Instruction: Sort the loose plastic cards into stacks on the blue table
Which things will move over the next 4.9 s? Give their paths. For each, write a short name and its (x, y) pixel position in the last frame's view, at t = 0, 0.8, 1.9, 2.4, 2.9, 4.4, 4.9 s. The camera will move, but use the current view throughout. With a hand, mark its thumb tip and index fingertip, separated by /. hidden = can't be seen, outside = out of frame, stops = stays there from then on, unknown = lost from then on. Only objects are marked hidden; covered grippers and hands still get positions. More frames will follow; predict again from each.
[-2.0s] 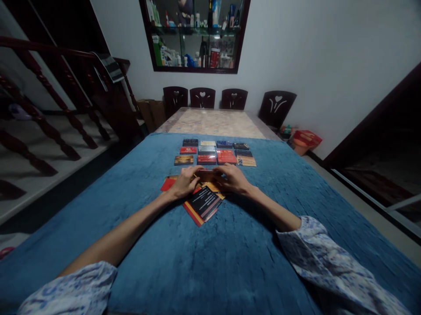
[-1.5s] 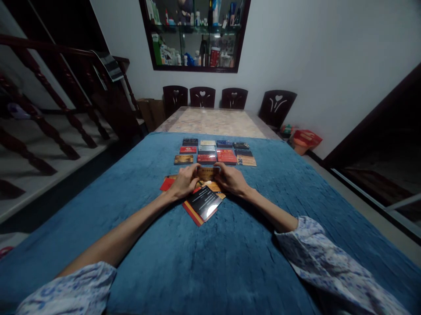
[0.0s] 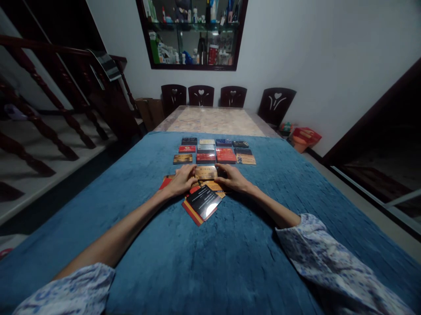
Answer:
gold plastic card: (206, 173) (205, 173) (191, 165) (186, 159) (183, 157) stops
left hand: (195, 178)/(199, 169) (194, 178)/(198, 169) (181, 171)/(186, 161) (176, 165)/(179, 158) unknown
right hand: (214, 179)/(211, 166) (213, 179)/(210, 168) (201, 171)/(199, 163) (196, 164)/(194, 156) (192, 163)/(192, 157) (192, 163)/(192, 161) (190, 160)/(192, 155)

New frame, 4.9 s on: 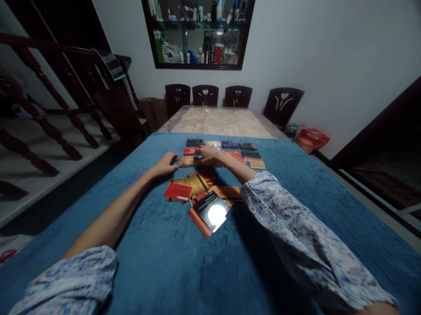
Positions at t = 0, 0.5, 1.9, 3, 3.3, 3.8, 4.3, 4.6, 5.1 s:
black plastic card: (212, 210) (212, 210) (211, 207) (209, 194) (209, 194) (210, 191) (207, 188) (207, 183) (206, 180)
left hand: (178, 167)/(179, 160) (175, 170)/(177, 163) (207, 214)/(208, 199) (203, 207)/(204, 197) (203, 207)/(203, 201) (201, 198)/(199, 200) (196, 186)/(198, 189) (195, 184)/(201, 179) (194, 189)/(201, 175)
right hand: (196, 163)/(197, 158) (204, 162)/(199, 161) (222, 222)/(210, 197) (215, 208)/(215, 190) (217, 204)/(216, 193) (221, 193)/(214, 191) (219, 185)/(214, 182) (221, 184)/(214, 174) (219, 187)/(213, 171)

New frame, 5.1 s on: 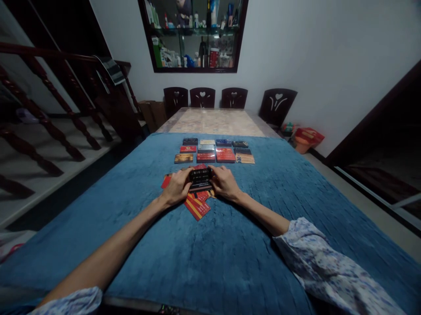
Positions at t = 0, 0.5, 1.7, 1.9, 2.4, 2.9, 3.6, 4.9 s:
black plastic card: (200, 175) (199, 176) (199, 178) (200, 178) (199, 176) (197, 169) (195, 159) (192, 145)
left hand: (189, 182)/(195, 170) (189, 184)/(193, 170) (188, 185)/(193, 175) (188, 184)/(193, 173) (187, 183)/(193, 172) (186, 177)/(190, 167) (184, 167)/(190, 157) (184, 151)/(187, 144)
right hand: (211, 180)/(206, 166) (210, 182)/(206, 167) (209, 183)/(205, 171) (209, 183)/(205, 171) (209, 182)/(205, 171) (207, 175)/(202, 165) (203, 166)/(200, 156) (201, 151)/(199, 144)

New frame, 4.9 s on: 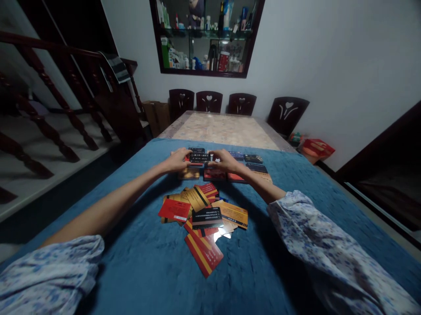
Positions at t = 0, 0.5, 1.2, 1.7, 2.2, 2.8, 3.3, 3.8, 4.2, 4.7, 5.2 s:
black plastic card: (199, 157) (197, 153) stops
left hand: (189, 163)/(192, 155) (190, 159)/(192, 153) (187, 154)/(190, 149) (187, 154)/(191, 150) (188, 155)/(190, 154) (188, 154)/(191, 154) (186, 154)/(190, 148) (187, 154)/(189, 155) (186, 163)/(188, 165) (187, 177)/(189, 180) (190, 196)/(192, 199)
right hand: (208, 164)/(206, 156) (206, 160)/(205, 152) (203, 156)/(203, 152) (203, 155)/(204, 152) (204, 155)/(202, 152) (205, 156)/(200, 151) (203, 155)/(199, 148) (204, 151)/(200, 151) (204, 159)/(200, 160) (200, 174)/(196, 176) (206, 194)/(192, 191)

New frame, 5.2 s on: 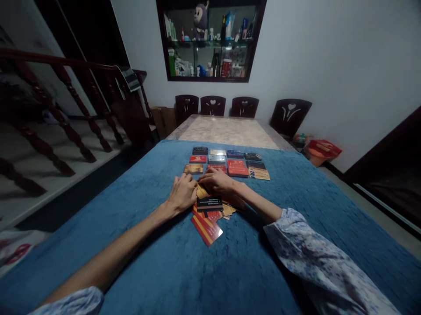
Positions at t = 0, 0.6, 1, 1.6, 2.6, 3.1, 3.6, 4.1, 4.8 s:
left hand: (196, 187)/(197, 190) (210, 198)/(203, 198) (209, 197)/(203, 196) (205, 197)/(205, 197) (194, 188)/(202, 185) (193, 188)/(200, 182) (194, 193)/(199, 179) stops
right hand: (209, 187)/(197, 185) (213, 192)/(208, 186) (215, 190)/(212, 188) (216, 191)/(210, 189) (216, 184)/(212, 182) (217, 184)/(212, 180) (216, 188)/(209, 179) stops

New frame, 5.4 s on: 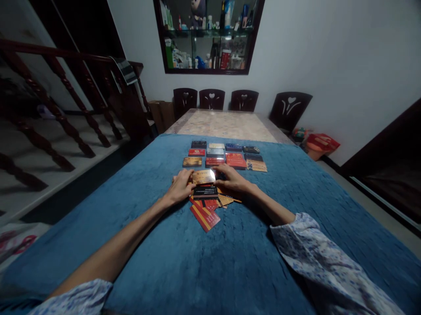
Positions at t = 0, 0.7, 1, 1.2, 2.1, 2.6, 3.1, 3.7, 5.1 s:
gold plastic card: (204, 176) (201, 176) (198, 173) (196, 170) (193, 161) stops
left hand: (193, 185)/(196, 175) (190, 183)/(194, 172) (187, 180)/(191, 169) (186, 178)/(189, 167) (183, 168)/(187, 160) (184, 166)/(189, 160) (184, 166)/(187, 164) (185, 167)/(188, 162) (173, 179)/(178, 174)
right hand: (214, 183)/(208, 171) (210, 183)/(206, 171) (207, 181)/(204, 170) (205, 178)/(204, 168) (201, 168)/(202, 161) (201, 166)/(201, 161) (201, 166)/(201, 162) (202, 166)/(201, 164) (201, 172)/(199, 171)

